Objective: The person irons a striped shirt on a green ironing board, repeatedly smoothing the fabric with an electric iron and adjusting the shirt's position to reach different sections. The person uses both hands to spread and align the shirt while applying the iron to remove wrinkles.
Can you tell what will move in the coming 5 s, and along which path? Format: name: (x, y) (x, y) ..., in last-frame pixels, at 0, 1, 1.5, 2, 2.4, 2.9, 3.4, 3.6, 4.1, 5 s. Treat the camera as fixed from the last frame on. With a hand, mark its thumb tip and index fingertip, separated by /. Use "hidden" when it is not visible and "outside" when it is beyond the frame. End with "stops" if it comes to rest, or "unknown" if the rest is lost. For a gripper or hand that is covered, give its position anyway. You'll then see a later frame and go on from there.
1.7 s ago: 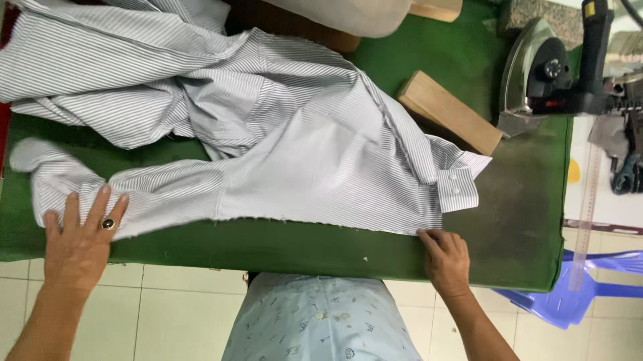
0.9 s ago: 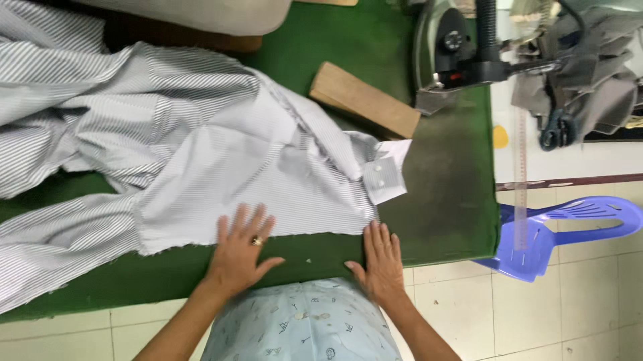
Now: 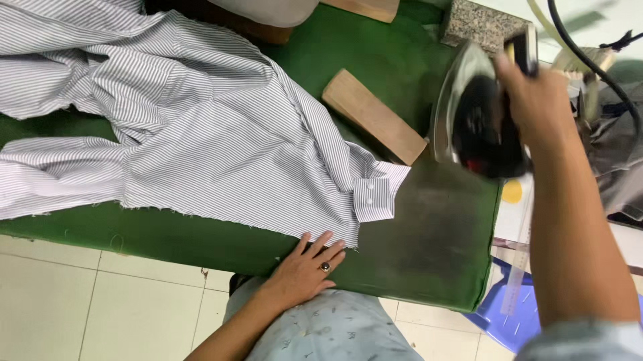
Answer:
black and silver steam iron: (484, 115) (394, 282) (387, 259) (243, 209) (318, 246) (375, 282) (250, 234) (197, 222) (187, 226) (359, 272)
left hand: (334, 289)/(345, 257) (322, 277)/(333, 271) (335, 290)/(334, 286) (226, 287)/(182, 250) (287, 314)/(298, 314) (280, 274)/(280, 237) (194, 243)/(171, 212) (157, 237)/(143, 217) (174, 259)/(172, 242) (130, 239)/(131, 233)
right hand: (500, 66)/(500, 112) (373, 288)/(399, 291) (359, 274)/(386, 264) (180, 227)/(212, 213) (277, 268)/(306, 253) (347, 291)/(370, 289) (201, 247)/(237, 242) (140, 237)/(180, 226) (127, 227)/(177, 219) (338, 280)/(358, 277)

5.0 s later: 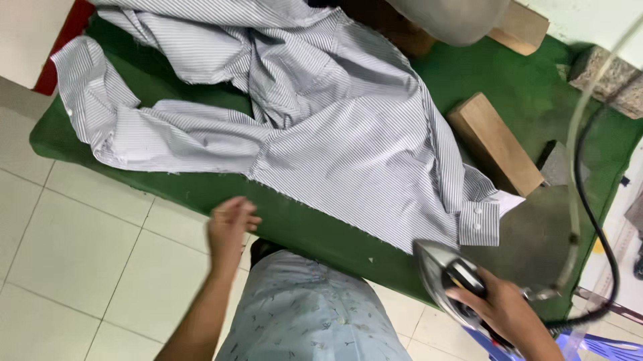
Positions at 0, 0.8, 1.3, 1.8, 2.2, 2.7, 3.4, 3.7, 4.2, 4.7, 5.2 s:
striped shirt: (296, 115) (299, 111) (302, 109) (299, 101) (299, 101) (299, 101) (303, 103) (326, 85) (332, 81) (330, 82) (328, 67)
black and silver steam iron: (462, 289) (198, 171) (225, 185) (351, 217) (519, 310) (642, 261) (517, 220) stops
left hand: (249, 210)/(247, 204) (188, 169)/(181, 179) (181, 160)/(178, 169) (275, 201)/(271, 169) (329, 245)/(347, 210) (329, 238)/(342, 199) (227, 181)/(231, 164) (274, 175)/(279, 168) (213, 183)/(212, 179) (183, 213)/(179, 211) (250, 108)/(248, 104)
right hand: (450, 294)/(464, 295) (236, 206)/(271, 201) (260, 208)/(300, 212) (301, 233)/(331, 226) (455, 297)/(466, 301) (582, 210)/(574, 238) (398, 188)/(438, 173) (537, 142)/(541, 141) (340, 172)/(336, 158) (362, 160)/(358, 153) (437, 149)/(432, 144)

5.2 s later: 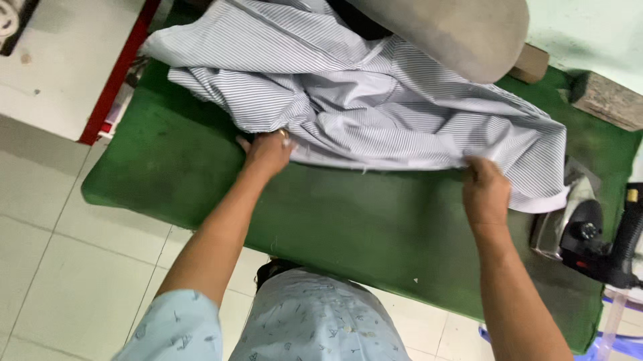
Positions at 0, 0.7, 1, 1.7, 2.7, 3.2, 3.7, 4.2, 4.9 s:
striped shirt: (362, 105) (349, 137) (350, 132) stops
black and silver steam iron: (585, 233) (585, 233) (585, 233) (616, 235) (491, 285) (406, 265) (293, 238) (212, 227) (177, 260)
left hand: (294, 147)/(289, 143) (239, 235)/(249, 223) (305, 198)/(301, 171) (411, 261)/(418, 230) (384, 263)/(385, 239) (329, 236)/(322, 214) (264, 234)/(266, 216) (246, 251)/(252, 236) (192, 234)/(192, 216)
right hand: (473, 173)/(467, 168) (409, 215)/(409, 209) (416, 179)/(442, 168) (613, 201)/(616, 215) (439, 257)/(457, 281) (381, 249)/(406, 257) (302, 234)/(333, 221) (268, 222)/(298, 208) (234, 266)/(260, 244)

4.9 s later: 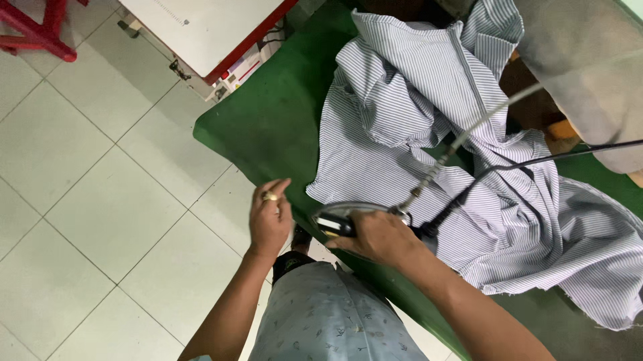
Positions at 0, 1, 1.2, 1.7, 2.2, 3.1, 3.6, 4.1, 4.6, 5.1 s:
striped shirt: (457, 160) (457, 160) (457, 160) (457, 170) (459, 176) (467, 176) (477, 164) (475, 172) (473, 181) (459, 192)
black and silver steam iron: (364, 229) (354, 212) (350, 216) (406, 289) (452, 238) (488, 355) (496, 340) outside outside outside
left hand: (282, 200)/(290, 185) (280, 217)/(282, 207) (269, 215)/(268, 204) (361, 227)/(362, 193) (309, 280)/(307, 260) (389, 239)/(390, 202) (377, 202)/(373, 167) unknown
right hand: (323, 246)/(348, 235) (319, 225)/(351, 214) (309, 226)/(340, 219) (374, 305)/(405, 296) (427, 238)/(450, 242) (477, 347)/outside (501, 325)/(503, 349) outside outside (597, 317)/(601, 328)

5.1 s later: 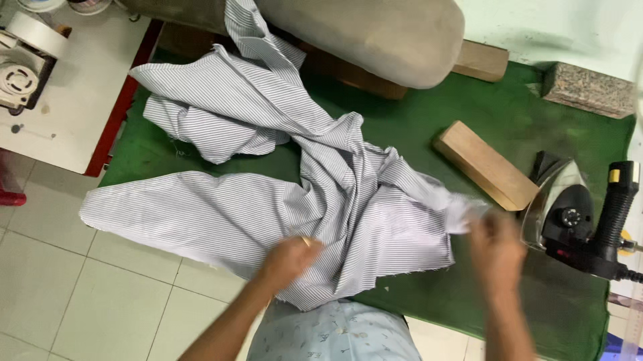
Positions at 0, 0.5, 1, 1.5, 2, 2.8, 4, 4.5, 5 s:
striped shirt: (291, 175) (289, 181) (324, 155) (279, 161) (236, 166) (260, 170) (267, 184) (270, 187) (307, 87)
left hand: (320, 251)/(321, 255) (275, 215)/(274, 204) (258, 147)/(247, 152) (192, 196)/(193, 177) (221, 207)/(224, 181) (333, 191)/(347, 188) (254, 215)/(272, 213) (249, 169)/(265, 161) (183, 58)/(168, 9)
right hand: (475, 224)/(487, 233) (357, 272)/(359, 283) (472, 159)/(494, 138) (328, 311)/(328, 301) (409, 211)/(422, 200) (457, 296)/(456, 288) unknown

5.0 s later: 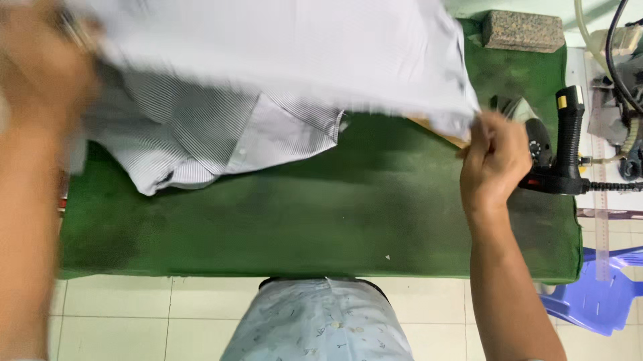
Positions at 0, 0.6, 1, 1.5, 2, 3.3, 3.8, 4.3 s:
striped shirt: (261, 80) (208, 142) (221, 142) (225, 143) (228, 141) (232, 148) stops
black and silver steam iron: (548, 148) (548, 148) (548, 148) (548, 148) (548, 148) (500, 247) (451, 249) (385, 240)
left hand: (118, 74)/(87, 21) (173, 263)/(175, 244) (357, 240)/(359, 220) (368, 222)/(379, 204) (374, 247)/(380, 219) (410, 251)/(406, 234) (385, 248)/(393, 233) (315, 246)/(303, 226)
right hand: (484, 130)/(473, 120) (408, 245)/(398, 235) (407, 219)/(406, 211) (390, 206)/(399, 203) (400, 213)/(408, 219) (493, 233)/(508, 238) (438, 246)/(458, 254) (368, 245)/(391, 243)

